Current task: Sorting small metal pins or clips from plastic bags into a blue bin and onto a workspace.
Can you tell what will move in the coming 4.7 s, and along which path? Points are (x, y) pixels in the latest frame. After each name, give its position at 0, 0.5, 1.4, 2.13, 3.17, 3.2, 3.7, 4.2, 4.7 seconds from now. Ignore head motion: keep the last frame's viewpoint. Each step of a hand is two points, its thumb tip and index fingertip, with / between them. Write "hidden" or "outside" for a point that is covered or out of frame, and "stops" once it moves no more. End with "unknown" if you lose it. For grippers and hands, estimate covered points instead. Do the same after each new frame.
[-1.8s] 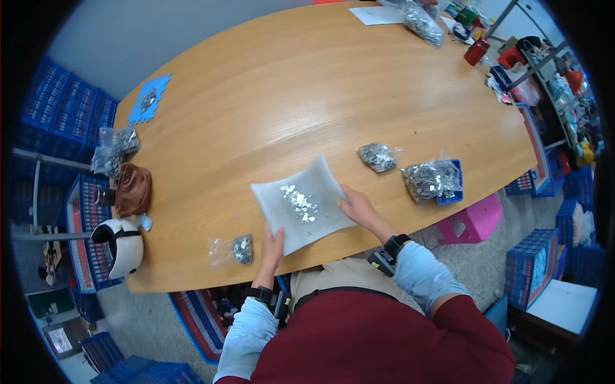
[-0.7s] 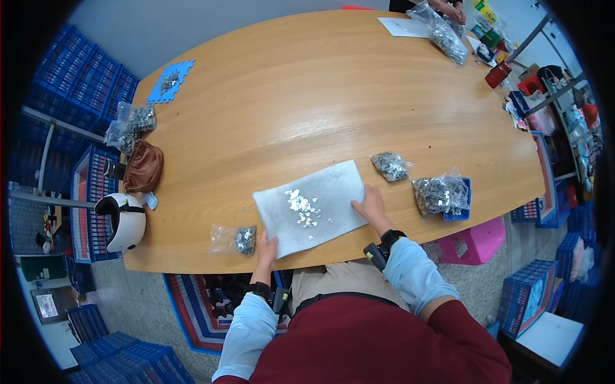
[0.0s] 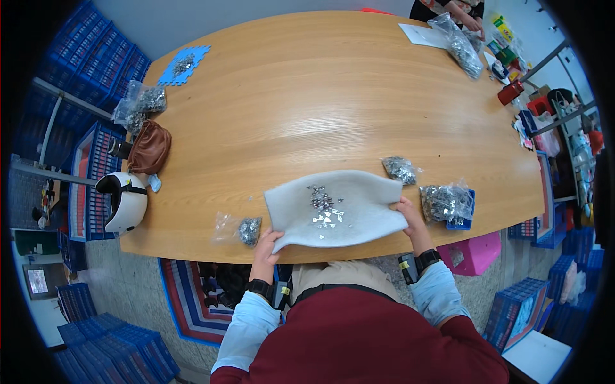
white foam sheet: (335, 208) (335, 216) (336, 218) (344, 234) (323, 221) (323, 221) (323, 201) (449, 153) (511, 157)
pile of loose shiny metal pieces: (326, 208) (326, 219) (325, 222) (335, 233) (320, 224) (320, 223) (330, 206) hidden hidden
left hand: (281, 233)/(282, 223) (281, 235)/(283, 225) (275, 233)/(279, 227) (289, 234)/(296, 232) (286, 235)/(289, 232) (286, 235)/(290, 232) (257, 220)/(256, 217) (227, 232)/(222, 233) (224, 231)/(233, 240)
right hand: (391, 207)/(386, 196) (390, 209)/(386, 202) (389, 211)/(384, 202) (352, 248)/(349, 212) (340, 248)/(334, 230) (340, 247)/(336, 230) (348, 218)/(350, 211) (447, 174)/(454, 173) (507, 164)/(511, 170)

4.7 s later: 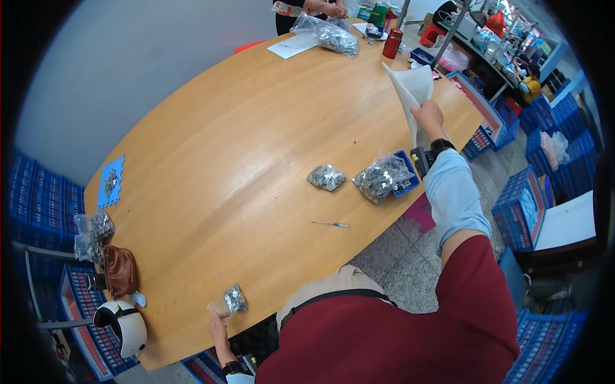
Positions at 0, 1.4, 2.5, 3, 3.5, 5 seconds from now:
white foam sheet: (415, 100) (267, 265) (377, 90) (376, 85) (313, 120) (251, 257)
small clear bag of metal pieces: (233, 300) hidden (236, 303) (235, 300) (243, 291) (238, 299)
pile of loose shiny metal pieces: hidden (268, 264) hidden hidden (303, 121) (248, 268)
left hand: (215, 312)/(228, 315) (246, 311)/(243, 307) (242, 318)/(239, 318) (242, 328)/(237, 330) (245, 311)/(238, 311) (248, 295)/(242, 286)
right hand: (414, 109)/(422, 111) (289, 268)/(286, 262) (375, 97)/(379, 97) (375, 90)/(378, 91) (324, 131)/(326, 127) (265, 253)/(265, 250)

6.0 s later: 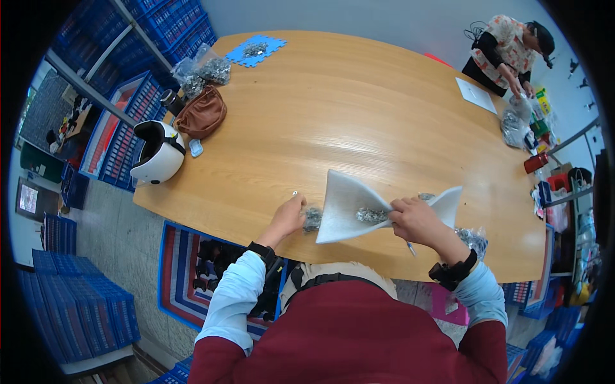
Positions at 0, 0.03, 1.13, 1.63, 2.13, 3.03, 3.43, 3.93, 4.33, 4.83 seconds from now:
white foam sheet: (373, 209) (374, 210) (388, 212) (370, 201) (372, 189) (381, 181) (384, 175) (384, 174) (383, 173) (379, 173)
small clear bag of metal pieces: (310, 219) (311, 219) (321, 202) stops
pile of loose shiny metal pieces: (371, 215) (371, 216) (384, 214) (361, 203) (354, 192) (342, 193) (335, 195) (330, 195) hidden hidden
left hand: (303, 213)/(306, 206) (303, 212)/(305, 204) (316, 203)/(315, 203) stops
right hand: (399, 224)/(401, 222) (399, 225)/(402, 223) (407, 230)/(408, 226) (385, 210)/(387, 208) (376, 199)/(379, 196) (368, 195)/(373, 192) (365, 197)/(369, 193) (362, 196)/(365, 191) (358, 199)/(362, 193) (353, 200)/(355, 195)

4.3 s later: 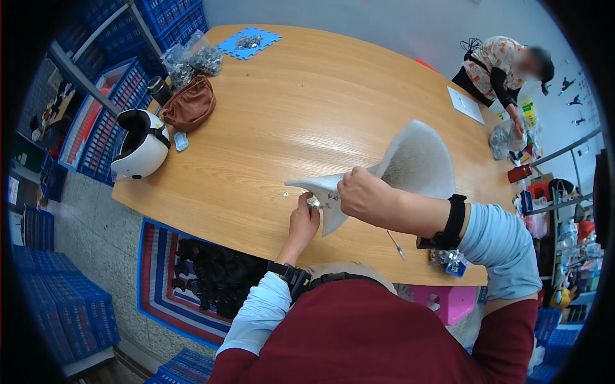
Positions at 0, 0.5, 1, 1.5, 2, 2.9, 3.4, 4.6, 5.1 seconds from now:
white foam sheet: (382, 179) (379, 178) (379, 186) (382, 190) (392, 191) (347, 172) (343, 177) stops
medium clear bag of metal pieces: (444, 257) (444, 257) (444, 257) (444, 257) (444, 257) (444, 257) (444, 257) (422, 241) (422, 239)
left hand: (315, 208)/(310, 195) (313, 208)/(307, 194) (314, 209)/(311, 196) (315, 210)/(312, 200) (305, 210)/(300, 204) (273, 199)/(270, 198) (365, 227)/(366, 223) (371, 248)/(368, 245) (417, 243)/(400, 247)
right hand: (359, 204)/(363, 199) (355, 206)/(357, 201) (377, 198)/(380, 197) (358, 220)/(359, 215) (411, 210)/(415, 206) (380, 215)/(381, 212) (373, 210)/(353, 222) (429, 245)/(427, 245) (430, 247)/(424, 249)

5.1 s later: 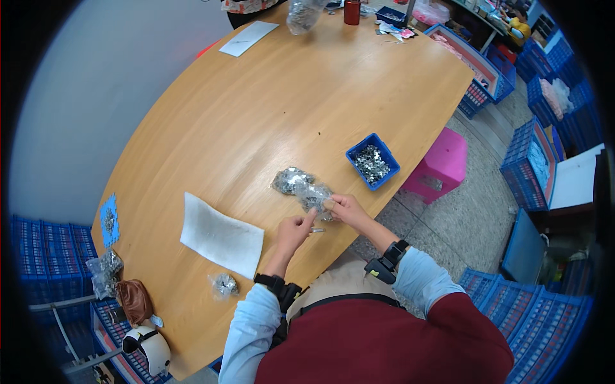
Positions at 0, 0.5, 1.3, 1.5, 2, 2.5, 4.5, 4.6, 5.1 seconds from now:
medium clear bag of metal pieces: (316, 200) (327, 202) (330, 202) (332, 200) (340, 193) (341, 192) (340, 195) (343, 194) (345, 178)
left hand: (313, 213)/(309, 227) (317, 208)/(316, 218) (331, 201)/(327, 196) (331, 203)/(327, 198) (340, 197)/(332, 190) (334, 195)/(331, 188) (339, 199)/(332, 188) (339, 199)/(332, 193) (338, 175)/(336, 181)
right hand: (325, 202)/(323, 210) (345, 202)/(348, 210) (341, 205)/(345, 208) (342, 206)/(345, 210) (354, 189)/(359, 191) (351, 185)/(358, 186) (343, 183)/(348, 184) (342, 183)/(340, 183) (401, 161)/(409, 152)

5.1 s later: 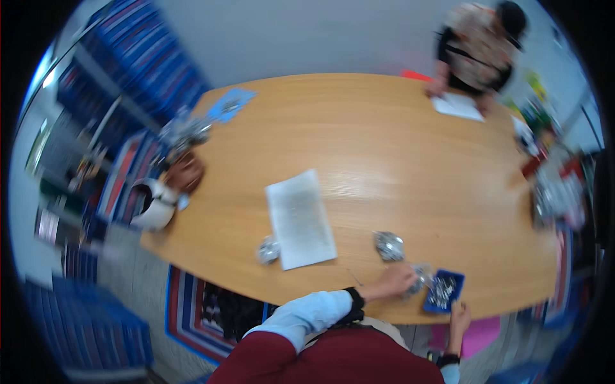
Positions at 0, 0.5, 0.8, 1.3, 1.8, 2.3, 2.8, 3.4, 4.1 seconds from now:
medium clear bag of metal pieces: (416, 280) (404, 266) stops
small blue bin of metal pieces: (443, 291) (440, 286) (448, 285) (476, 262) (379, 211) (286, 200) (278, 193) (280, 192) (303, 207)
pair of large clear bags of metal pieces: (184, 132) (184, 132) (184, 132) (184, 132) (184, 132) (184, 132) (182, 142) (185, 141) (223, 154)
left hand: (416, 276)/(410, 277) (403, 260)/(396, 262) (406, 257)/(400, 259) (396, 259)/(393, 250) (248, 227)/(250, 228) (181, 163)/(182, 164) (162, 150)/(159, 143) (177, 136)/(176, 141) (205, 137)/(204, 147)
right hand: (454, 304)/(463, 302) (444, 299)/(441, 306) (451, 298)/(447, 308) (477, 279)/(470, 289) (409, 238)/(405, 253) (321, 227)/(320, 238) (305, 218)/(312, 227) (311, 219)/(310, 231) (329, 242)/(325, 251)

